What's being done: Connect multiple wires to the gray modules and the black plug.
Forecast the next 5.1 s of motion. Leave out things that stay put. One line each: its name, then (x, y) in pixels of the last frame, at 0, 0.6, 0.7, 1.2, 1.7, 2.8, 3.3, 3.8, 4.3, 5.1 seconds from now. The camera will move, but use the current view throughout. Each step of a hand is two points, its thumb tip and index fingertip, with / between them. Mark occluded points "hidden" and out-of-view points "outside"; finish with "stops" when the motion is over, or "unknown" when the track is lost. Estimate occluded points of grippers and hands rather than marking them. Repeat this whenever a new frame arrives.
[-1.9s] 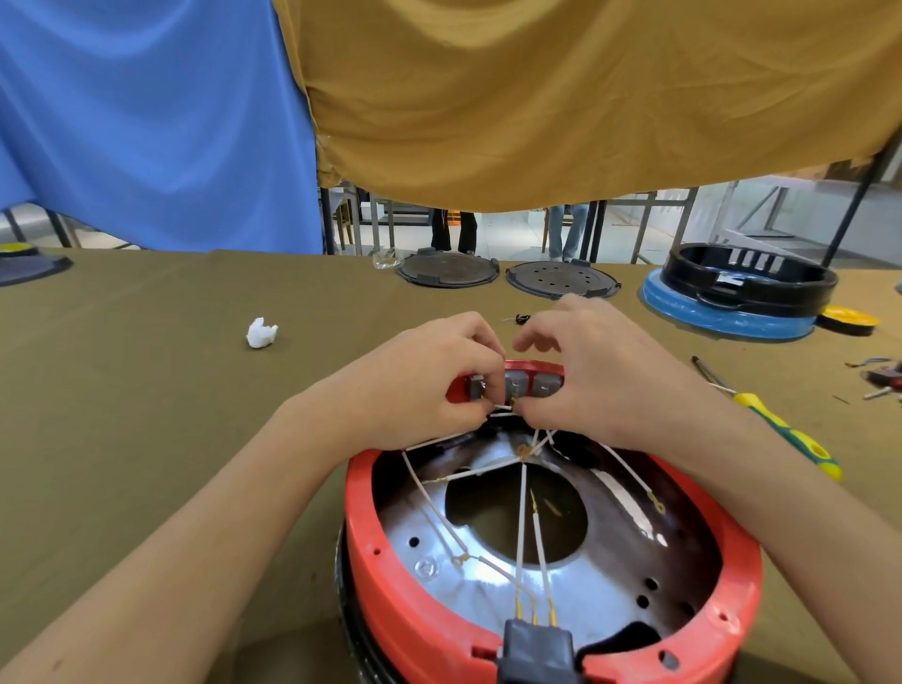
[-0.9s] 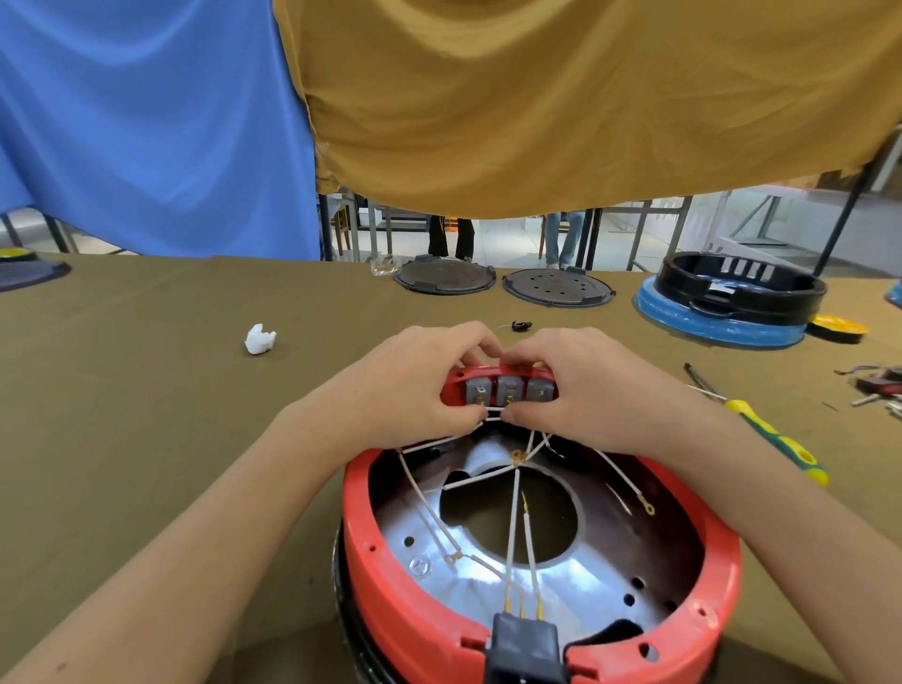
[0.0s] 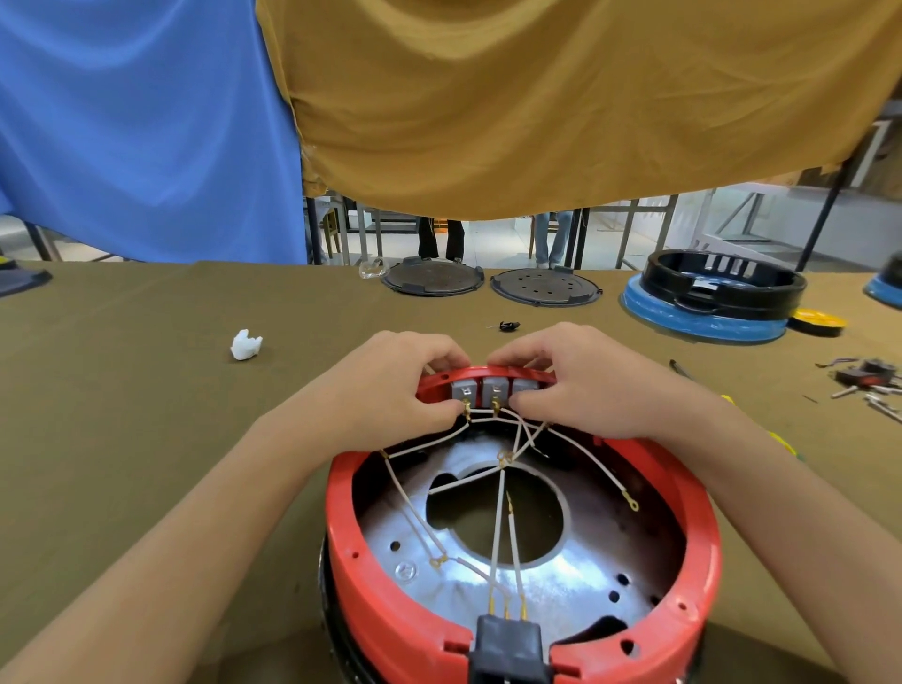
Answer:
round red appliance housing with gray modules and black plug: (519, 532) (522, 532) (522, 531) (522, 533) (520, 533) (513, 529) (516, 499) (522, 494) (543, 512) (534, 506)
white jumper wire with four brass clips and a ring terminal: hidden hidden hidden hidden hidden (635, 370) (599, 375) (614, 302) (577, 299) (520, 297)
left hand: (460, 401)/(477, 373) (466, 395)/(476, 372) (466, 394)/(476, 373) (468, 408)/(479, 379) (466, 400)/(480, 374) (442, 382)/(468, 368) (433, 374)/(445, 361) (432, 377)/(451, 368) (443, 386)/(470, 370) (518, 317)/(516, 294)
right hand: (508, 397)/(476, 375) (499, 396)/(477, 378) (501, 397)/(477, 379) (483, 407)/(473, 378) (503, 345)/(487, 326) (616, 313)/(591, 309) (603, 369)/(606, 374) (614, 273)/(600, 277) (581, 275)/(571, 274) (548, 294)/(546, 290)

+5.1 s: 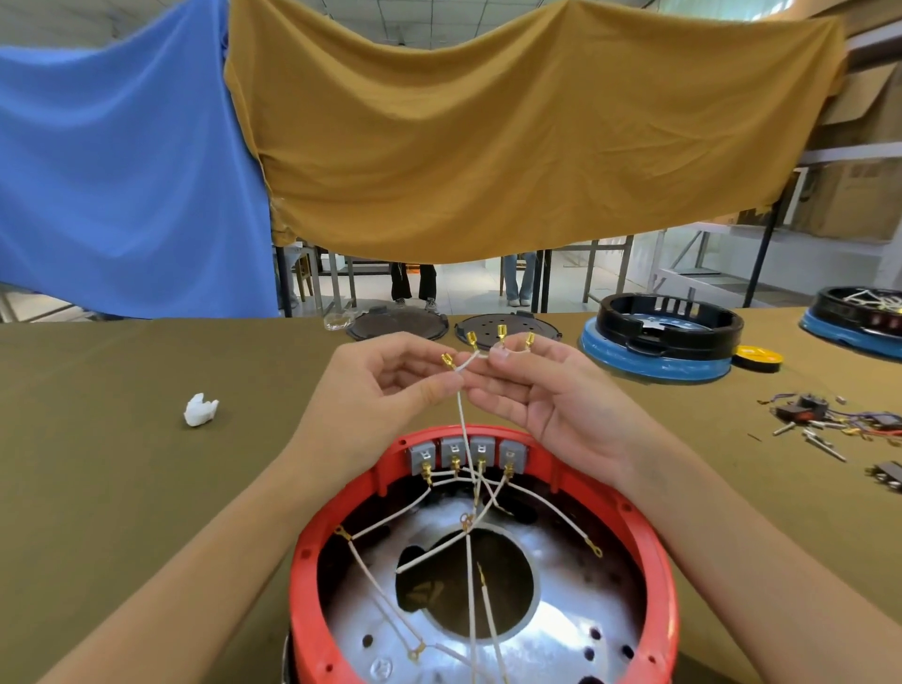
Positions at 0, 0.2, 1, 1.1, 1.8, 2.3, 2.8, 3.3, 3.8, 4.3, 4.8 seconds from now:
white jumper wire with four brass clips and a ring terminal: (462, 365) (453, 364) (441, 370) (439, 368) (445, 354) (497, 311) (442, 382) (443, 353) (469, 364) (537, 448) (523, 488)
left hand: (463, 383)/(462, 360) (446, 379)/(451, 372) (443, 381)/(455, 374) (438, 377)/(450, 382) (336, 344)/(343, 367) (400, 361)/(415, 358) (462, 395)/(465, 391) (401, 378)/(416, 372) (394, 358)/(398, 339) (442, 405)/(445, 403) (413, 438)/(428, 437)
right hand: (491, 359)/(490, 355) (484, 362)/(493, 355) (474, 369)/(483, 361) (473, 370)/(482, 360) (484, 355)/(493, 351) (534, 313)/(545, 312) (469, 363)/(470, 376) (477, 354)/(469, 328) (473, 372)/(473, 378) (450, 412)/(445, 408) (434, 437)/(442, 450)

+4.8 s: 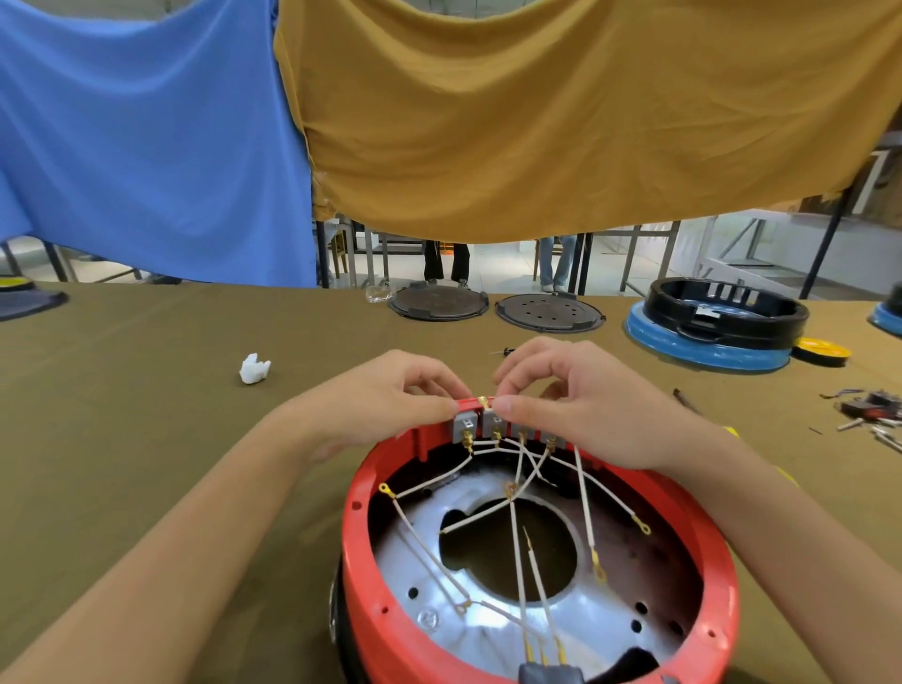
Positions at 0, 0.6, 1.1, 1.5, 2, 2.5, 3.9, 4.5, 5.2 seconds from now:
white jumper wire with four brass clips and a ring terminal: (578, 458) (580, 470) (561, 484) (572, 482) (577, 483) (580, 484) (566, 479) (554, 483) (555, 483)
left hand: (464, 404)/(479, 404) (500, 428)/(494, 413) (493, 436)/(490, 393) (497, 442)/(486, 419) (492, 440)/(472, 416) (496, 431)/(468, 407) (495, 433)/(498, 432) (487, 439)/(490, 437) (494, 439)/(497, 440)
right hand: (489, 403)/(496, 416) (493, 418)/(492, 429) (489, 434)/(491, 443) (487, 439)/(488, 446) (484, 433)/(489, 441) (480, 429)/(489, 432) (496, 441)/(511, 428) stops

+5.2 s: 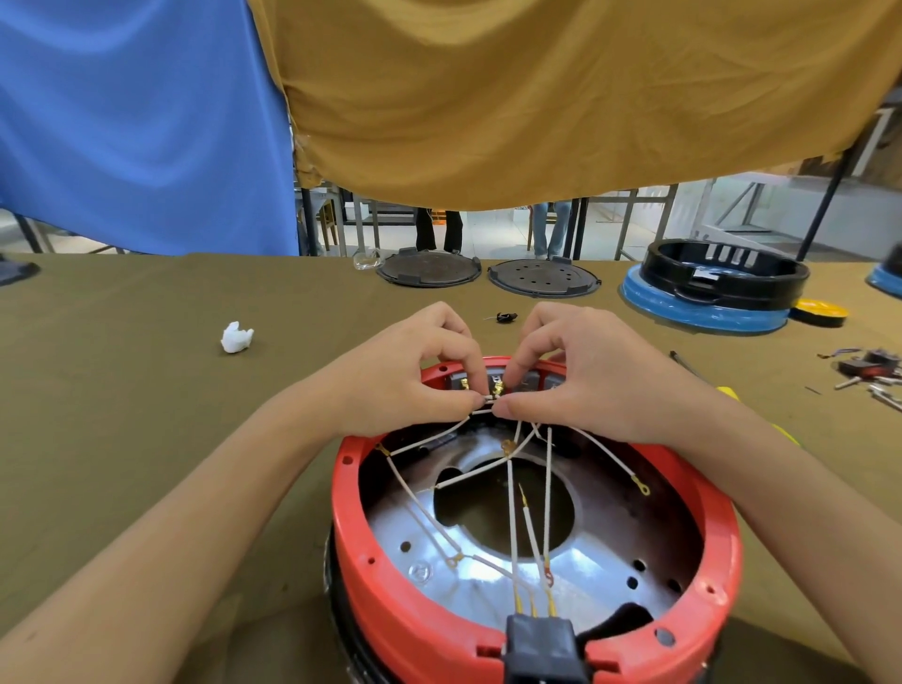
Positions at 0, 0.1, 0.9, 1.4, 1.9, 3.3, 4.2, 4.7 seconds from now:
white jumper wire with four brass clips and a ring terminal: (550, 444) (552, 442) (550, 447) (557, 445) (566, 445) stops
left hand: (486, 401)/(489, 403) (486, 401)/(489, 403) (488, 400)/(485, 403) (482, 402)/(485, 407) (482, 401)/(484, 407) (473, 393)/(490, 352) (471, 391)/(489, 356) (479, 402)/(476, 401)
right hand: (484, 405)/(502, 394) (485, 403)/(501, 394) (483, 394)/(499, 392) (489, 401)/(497, 402) (490, 396)/(495, 392) (486, 387)/(478, 364) (490, 385)/(479, 361) (498, 401)/(503, 358)

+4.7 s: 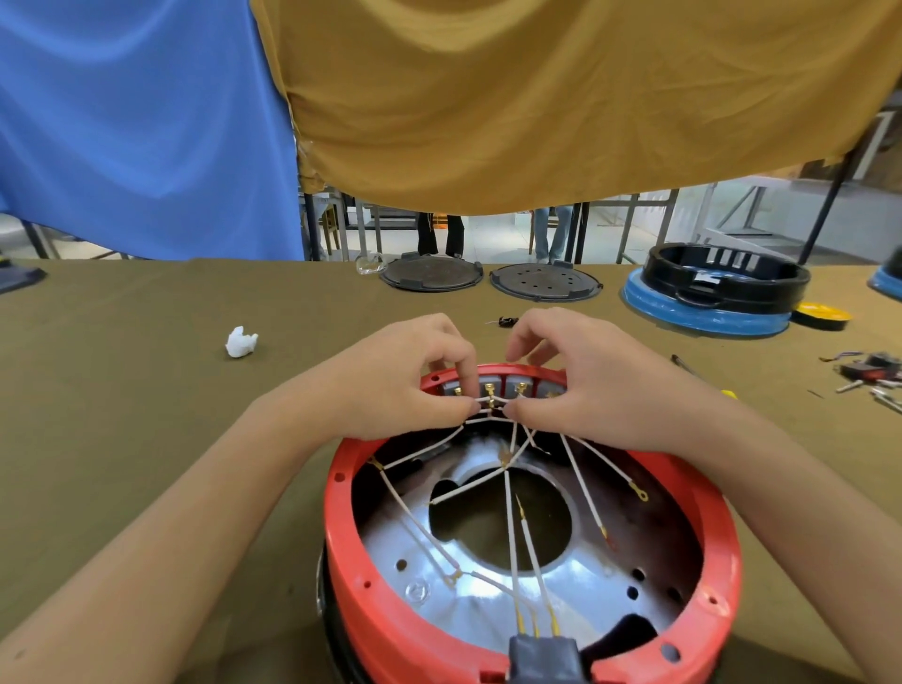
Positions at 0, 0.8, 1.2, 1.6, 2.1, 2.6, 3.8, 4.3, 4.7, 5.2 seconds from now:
round red appliance housing with gray modules and black plug: (530, 533) (510, 531) (511, 530) (509, 526) (508, 527) (509, 524) (495, 525) (497, 525) stops
white jumper wire with four brass clips and a ring terminal: (568, 448) (555, 445) (556, 442) (544, 436) (552, 439) (544, 442) (550, 443) (543, 441) (539, 442) (525, 444)
left hand: (482, 406)/(478, 405) (485, 403)/(489, 406) (484, 401)/(488, 404) (484, 402)/(497, 401) (483, 403)/(496, 404) (485, 397)/(495, 399) (480, 406)/(470, 405) stops
right hand: (500, 405)/(505, 362) (494, 398)/(502, 391) (494, 400)/(503, 392) (494, 405)/(499, 388) (495, 400)/(502, 393) (490, 408)/(504, 380) (484, 399)/(480, 397) (486, 402)/(483, 400) (483, 405)/(479, 402) (479, 411)/(486, 406)

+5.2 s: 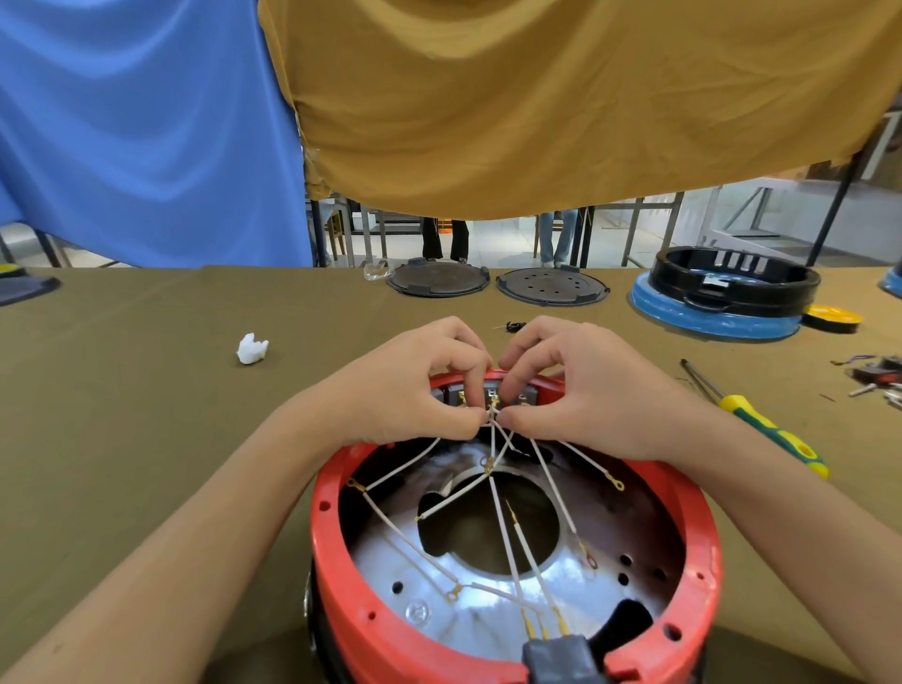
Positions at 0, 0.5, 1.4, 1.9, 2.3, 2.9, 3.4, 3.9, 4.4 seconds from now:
white jumper wire with four brass clips and a ring terminal: (537, 450) (543, 450) (557, 456) (551, 456) (548, 456) (555, 460) (532, 445) (509, 446) (519, 444)
left hand: (486, 420)/(479, 418) (485, 420)/(480, 418) (492, 408)/(493, 377) (494, 411)/(496, 368) (490, 412)/(496, 372) (498, 416)/(515, 405) (493, 422)/(513, 420) (499, 428)/(512, 422) (509, 422)/(510, 418)
right hand: (490, 417)/(497, 412) (492, 412)/(495, 409) (490, 404)/(480, 369) (488, 402)/(482, 376) (496, 406)/(488, 360) (496, 415)/(504, 378) (516, 420)/(519, 394) (515, 414)/(513, 411) (512, 420)/(515, 413)

